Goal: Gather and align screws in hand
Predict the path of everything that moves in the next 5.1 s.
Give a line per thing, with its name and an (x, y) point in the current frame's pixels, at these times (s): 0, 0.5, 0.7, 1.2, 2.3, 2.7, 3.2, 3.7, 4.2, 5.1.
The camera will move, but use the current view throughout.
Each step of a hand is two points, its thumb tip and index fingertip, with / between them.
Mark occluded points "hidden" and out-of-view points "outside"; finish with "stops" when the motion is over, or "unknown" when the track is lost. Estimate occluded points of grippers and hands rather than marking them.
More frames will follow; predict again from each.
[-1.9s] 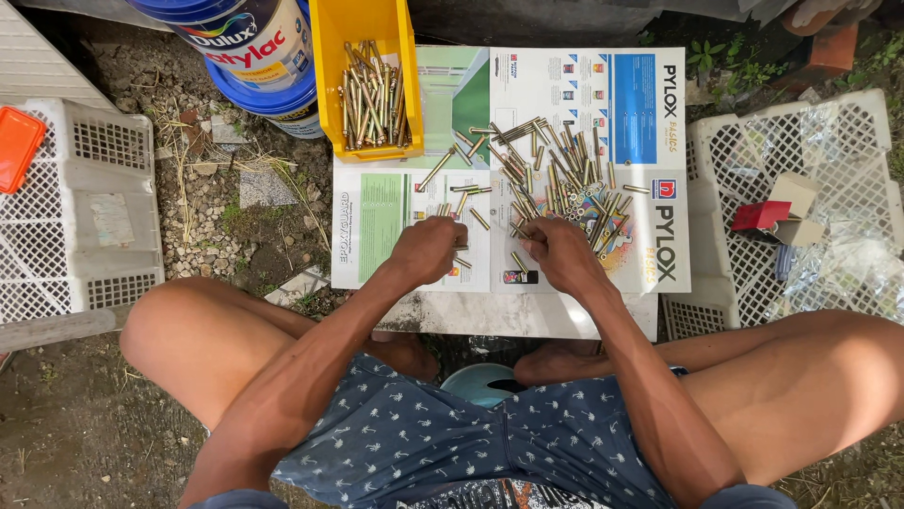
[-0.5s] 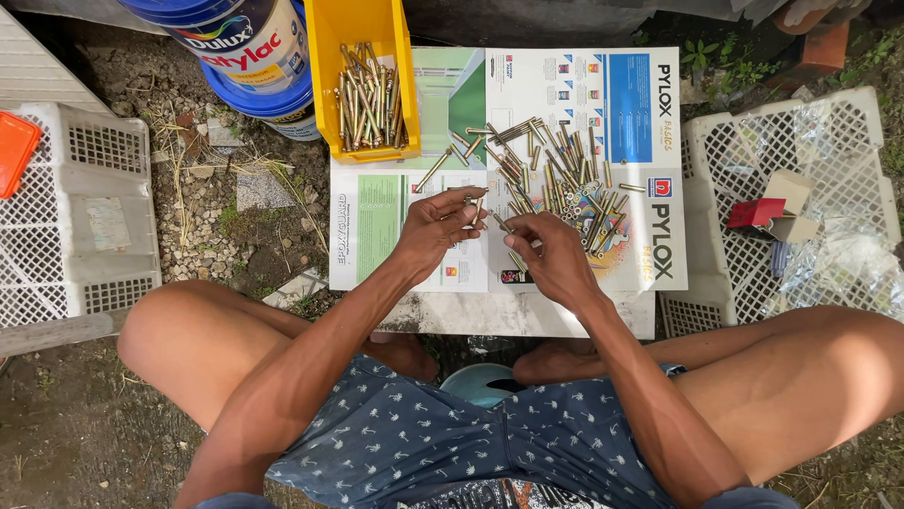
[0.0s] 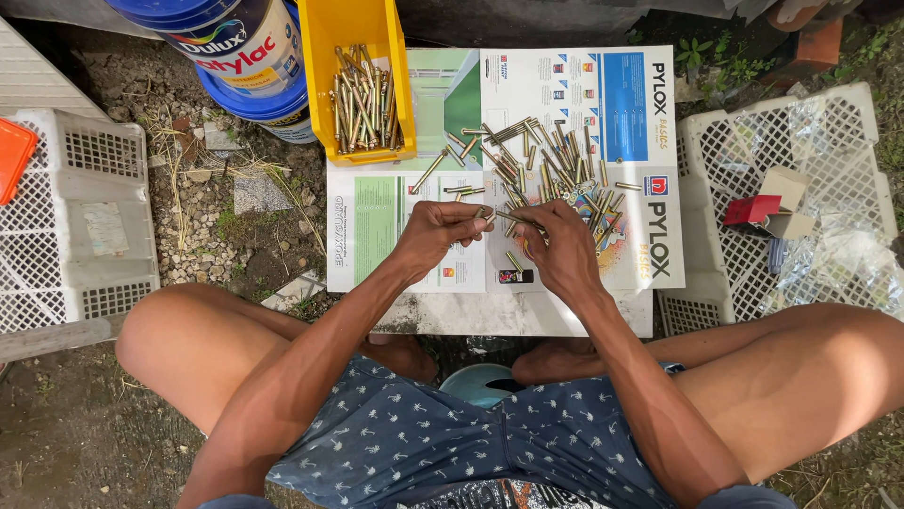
long brass-coloured bolt: (508, 218) (497, 233) (499, 234) (483, 223) (482, 230) (478, 229) (451, 205) (430, 205) (430, 210) (438, 216)
left hand: (487, 224)/(488, 211) (486, 227)/(485, 214) (485, 220)/(484, 213) (463, 191)/(470, 192) (477, 205)/(484, 200) (481, 206)/(489, 203) (453, 188)/(465, 179) (437, 197)/(444, 182) (445, 205)/(446, 188) (448, 212)/(452, 207)
right hand: (519, 224)/(513, 212) (519, 235)/(511, 227) (503, 247)/(502, 227) (507, 239)/(506, 233) (492, 252)/(489, 238) (498, 245)/(505, 225) (524, 216)/(523, 208) (491, 216)/(483, 216) (527, 175)/(520, 167) (464, 209)/(467, 203)

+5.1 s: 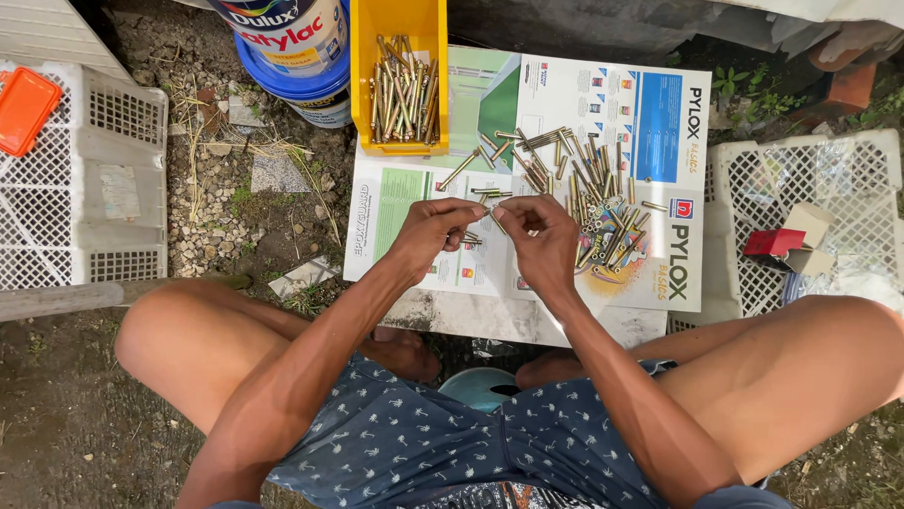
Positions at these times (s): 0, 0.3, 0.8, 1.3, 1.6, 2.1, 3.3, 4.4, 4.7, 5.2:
long brass-coloured bolt: (469, 216) (470, 213) (472, 212) (470, 212) (478, 218) (477, 221) (492, 220) (499, 230) (501, 233) (489, 223)
left hand: (481, 213)/(483, 209) (480, 213)/(483, 208) (486, 206)/(487, 205) (479, 207)/(482, 206) (487, 214)/(488, 215) (488, 218)/(487, 222) (494, 212)/(484, 223) (499, 224)/(493, 234) (500, 225)/(495, 234) (492, 219)/(490, 225)
right hand: (497, 212)/(501, 205) (490, 218)/(496, 210) (488, 214)/(493, 207) (502, 211)/(502, 200) (499, 216)/(493, 208) (494, 224)/(492, 207) (506, 224)/(514, 202) (515, 229)/(511, 229) (518, 233)/(512, 232) (525, 257)/(522, 251)

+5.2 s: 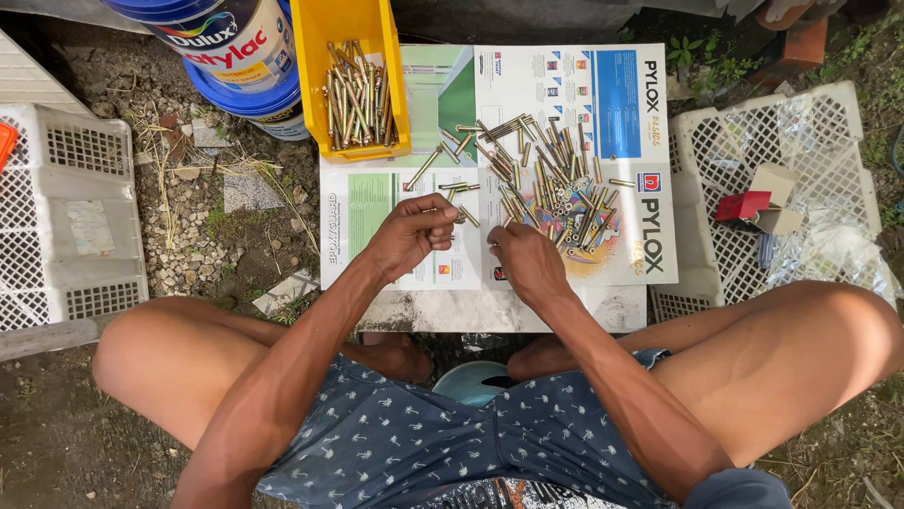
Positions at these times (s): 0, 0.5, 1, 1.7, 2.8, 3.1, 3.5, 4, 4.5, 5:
long brass-coloured bolt: (452, 218) (470, 214) (479, 213) (478, 228) (472, 235) (464, 238) (463, 247) (467, 246) (469, 247) (474, 249)
left hand: (454, 214)/(453, 220) (472, 208)/(471, 214) (483, 208)/(482, 213) (477, 220)/(471, 231) (478, 229)/(474, 235) (479, 238)/(474, 244) (485, 250)/(480, 256) (481, 243)/(475, 252) stops
right hand: (496, 248)/(493, 242) (565, 220)/(562, 215) (567, 218)/(566, 210) (495, 233)/(494, 219) (481, 249)/(496, 224) (480, 244)/(487, 266) (475, 261)/(491, 260) (481, 252)/(493, 266) (481, 251)/(498, 266) (492, 232)/(487, 277)

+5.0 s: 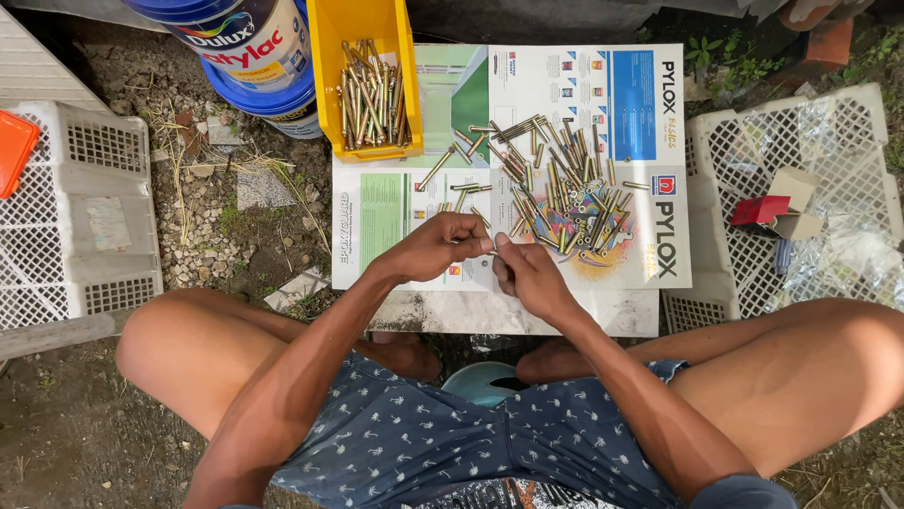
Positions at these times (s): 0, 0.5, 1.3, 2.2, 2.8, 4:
long brass-coloured bolt: (486, 250) (498, 246) (537, 233) (524, 219) (519, 212) (513, 219)
left hand: (495, 240)/(488, 251) (500, 238)/(494, 248) (525, 229)/(525, 235) (515, 215)/(519, 208) (496, 181)/(506, 187) (495, 187)/(491, 159)
right hand: (504, 233)/(499, 279) (515, 225)/(509, 274) (542, 238)/(548, 244) (545, 228)/(544, 247) (535, 229)/(533, 246) (536, 229)/(517, 254)

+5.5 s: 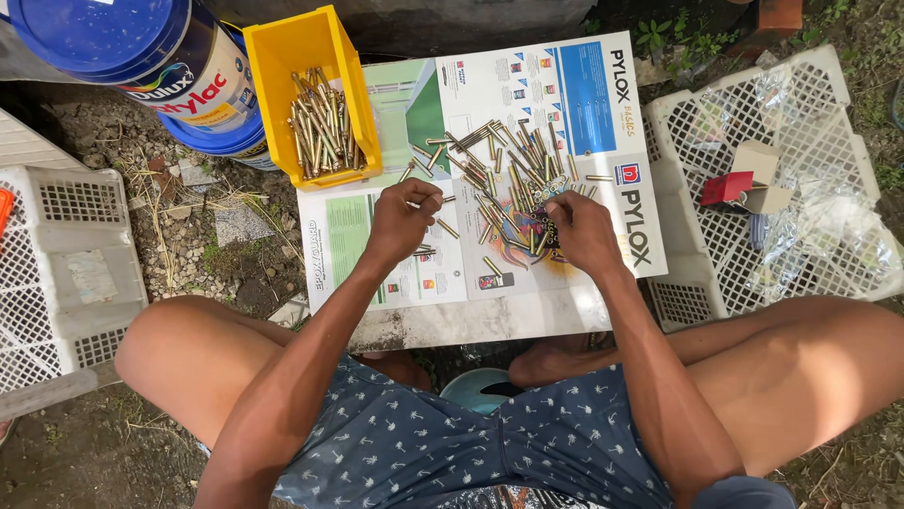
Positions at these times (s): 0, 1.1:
right hand: (554, 205)/(549, 205) (490, 242)/(484, 240)

